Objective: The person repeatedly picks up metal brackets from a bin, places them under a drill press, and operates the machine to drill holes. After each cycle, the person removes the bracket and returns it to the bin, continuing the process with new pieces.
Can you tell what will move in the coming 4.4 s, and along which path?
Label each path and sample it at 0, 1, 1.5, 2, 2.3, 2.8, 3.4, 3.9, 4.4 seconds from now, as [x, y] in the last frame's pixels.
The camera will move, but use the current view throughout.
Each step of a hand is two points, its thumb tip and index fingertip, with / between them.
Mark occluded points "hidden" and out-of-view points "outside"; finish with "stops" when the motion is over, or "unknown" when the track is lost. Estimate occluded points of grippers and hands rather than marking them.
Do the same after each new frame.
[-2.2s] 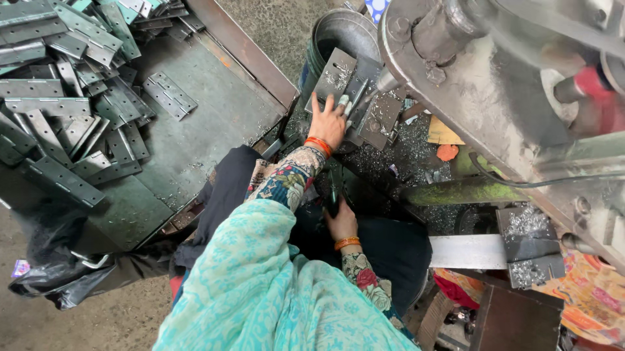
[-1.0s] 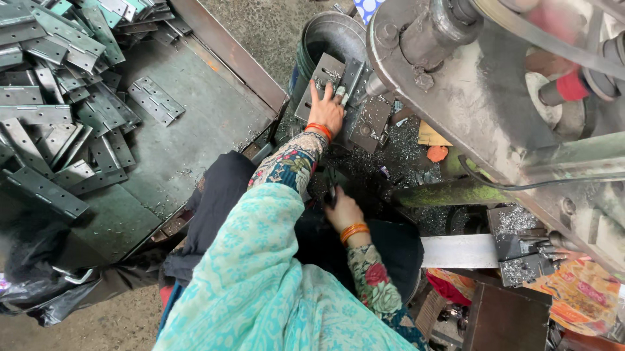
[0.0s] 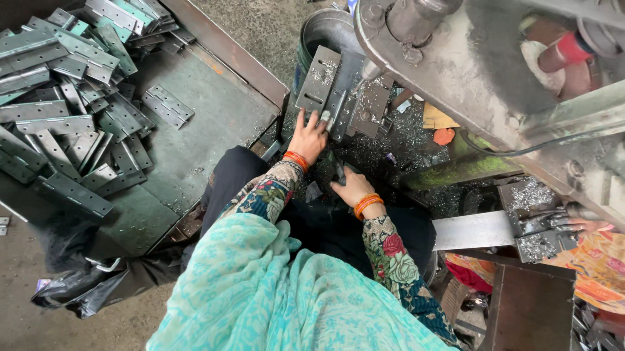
drill press feed lever: [336, 166] [332, 159] [335, 170] [335, 171] [326, 182] [332, 176] [337, 169] [332, 181] [331, 175]
steel hinge bracket: [339, 112] [337, 110] [339, 109] [341, 101] [342, 96] [346, 88] [347, 87] [348, 80] [344, 81]
left hand: [323, 139]/[324, 128] [326, 125]/[323, 108] [330, 137]/[325, 127] [326, 127]/[326, 121] [331, 121]/[330, 115] [333, 111]/[333, 109] [332, 117]/[334, 113] [332, 115]/[335, 109] [335, 111]/[335, 104]
right hand: [332, 185]/[343, 172] [340, 142]/[340, 127] [332, 191]/[344, 168] [332, 195]/[344, 174] [321, 206]/[337, 186] [327, 195]/[340, 177] [333, 186]/[344, 167] [325, 200]/[339, 182] [326, 199]/[338, 180]

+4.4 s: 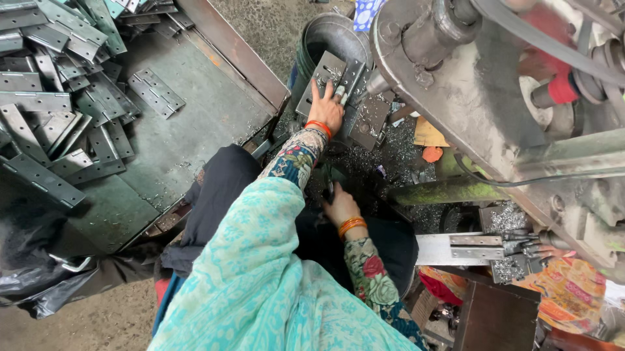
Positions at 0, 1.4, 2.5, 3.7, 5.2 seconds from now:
drill press feed lever: [328, 178] [325, 158] [335, 163] [341, 167] [333, 170]
steel hinge bracket: [156, 93] [163, 99] [182, 142] [358, 117] [354, 89]
left hand: [339, 114]/[338, 106] [205, 133]/[194, 126] [200, 147]/[182, 131] [329, 136]/[329, 127] [337, 111]/[335, 107]
right hand: [321, 202]/[334, 184] [337, 184]/[348, 165] [340, 189]/[350, 171] [334, 187]/[346, 172] [329, 189]/[340, 175]

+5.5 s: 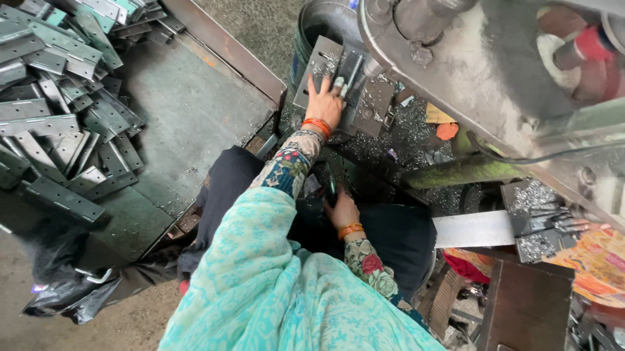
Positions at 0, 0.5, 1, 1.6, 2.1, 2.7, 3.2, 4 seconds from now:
drill press feed lever: [330, 179] [335, 172] [334, 176] [338, 167] [339, 163] [339, 163] [342, 168] [338, 173]
steel hinge bracket: [351, 78] [350, 77] [354, 73] [343, 115] [369, 130] [346, 112] [345, 108] [348, 91]
left hand: [337, 106]/[336, 102] [339, 105]/[336, 97] [344, 100]/[345, 87] [325, 139]/[326, 131] [348, 123]/[349, 116] [333, 137]/[331, 125] [337, 136]/[332, 121] [337, 117]/[335, 111]
right hand: [323, 204]/[337, 189] [331, 190]/[342, 171] [327, 196]/[341, 183] [334, 186]/[346, 174] [385, 137]/[391, 128] [342, 160]/[349, 138] [339, 190]/[351, 167] [333, 196]/[346, 179]

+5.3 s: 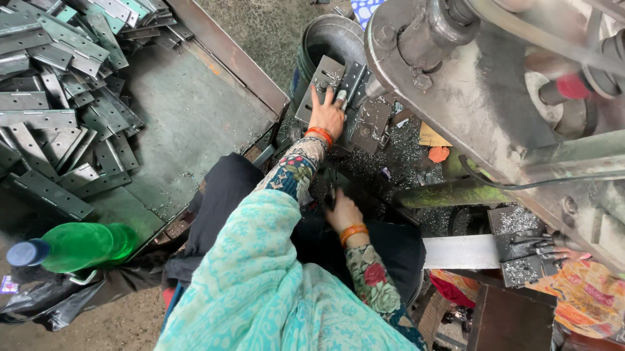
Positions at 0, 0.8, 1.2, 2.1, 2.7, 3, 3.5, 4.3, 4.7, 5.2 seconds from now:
drill press feed lever: [330, 181] [320, 173] [319, 173] [332, 174] [333, 173] [335, 175] [337, 177] [331, 193] [331, 184] [332, 180]
steel hinge bracket: hidden hidden hidden [203, 146] [212, 121] [319, 122] [338, 133] [346, 119] [346, 108] [350, 108]
left hand: [342, 116]/[340, 107] [162, 150]/[135, 140] [143, 161]/[133, 156] [201, 155]/[168, 139] [209, 126]/[184, 104] [299, 126]/[294, 92] [322, 159]/[325, 144] [329, 142]/[328, 133] [329, 129]/[330, 120] [334, 125]/[337, 119]
right hand: [324, 207]/[339, 189] [333, 201]/[345, 183] [332, 202]/[345, 185] [335, 204]/[349, 186] [330, 206]/[343, 191] [330, 208]/[345, 189] [331, 206]/[345, 194] [323, 220]/[341, 199] [322, 213]/[338, 196] [326, 207]/[340, 194]

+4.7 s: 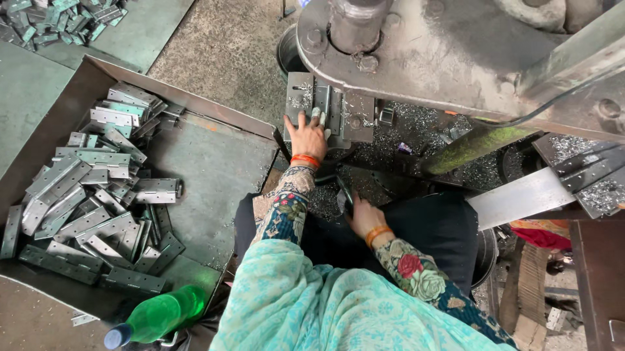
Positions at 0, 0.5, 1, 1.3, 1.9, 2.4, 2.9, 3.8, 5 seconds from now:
drill press feed lever: [342, 184] [341, 180] [345, 178] [346, 196] [342, 178] [347, 174] [349, 176] [356, 196] [354, 189]
steel hinge bracket: [327, 109] [332, 107] [336, 103] [335, 103] [330, 125] [342, 143] [352, 137] [341, 120] [337, 100]
left hand: [319, 136]/[319, 127] [323, 129]/[325, 123] [327, 133]/[326, 125] [326, 125]/[325, 120] [327, 160]/[323, 152] [328, 151]/[328, 142] [323, 139]/[314, 122] [334, 149]/[329, 141] [334, 128]/[330, 121]
right hand: [345, 215]/[354, 192] [346, 208]/[356, 190] [351, 207]/[359, 189] [348, 219]/[358, 198] [345, 200]/[356, 186] [357, 180]/[365, 163] [375, 151]/[376, 139] [355, 223]/[366, 196] [354, 212]/[363, 188]

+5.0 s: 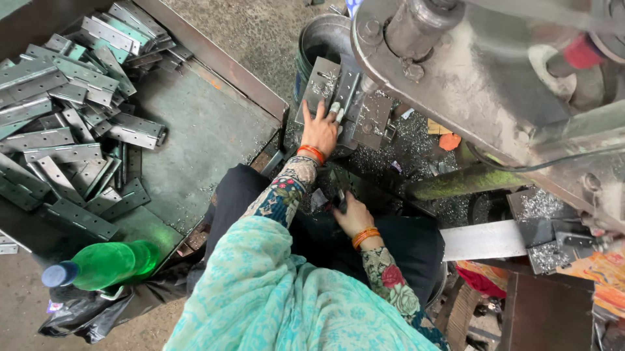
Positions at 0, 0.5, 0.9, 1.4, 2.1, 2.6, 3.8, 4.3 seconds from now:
drill press feed lever: [338, 187] [340, 192] [328, 173] [325, 170] [324, 168] [326, 162] [338, 184] [338, 194]
steel hinge bracket: [349, 98] [353, 81] [350, 84] [350, 84] [350, 84] [350, 84] [350, 84] hidden
steel hinge bracket: [138, 131] [138, 131] [138, 131] [134, 135] [166, 146] [263, 104] [351, 115] [352, 110]
left hand: [338, 124]/[335, 116] [342, 113]/[341, 106] [232, 117]/[219, 106] [157, 137]/[135, 149] [188, 157]/[164, 157] [253, 125]/[255, 93] [333, 142]/[329, 133] [333, 133]/[333, 125]
right hand: [333, 208]/[347, 188] [333, 213]/[347, 194] [341, 197]/[350, 179] [338, 198]/[349, 179] [337, 196]/[347, 178] [330, 191]/[341, 174] [336, 213]/[351, 193] [330, 219]/[347, 199]

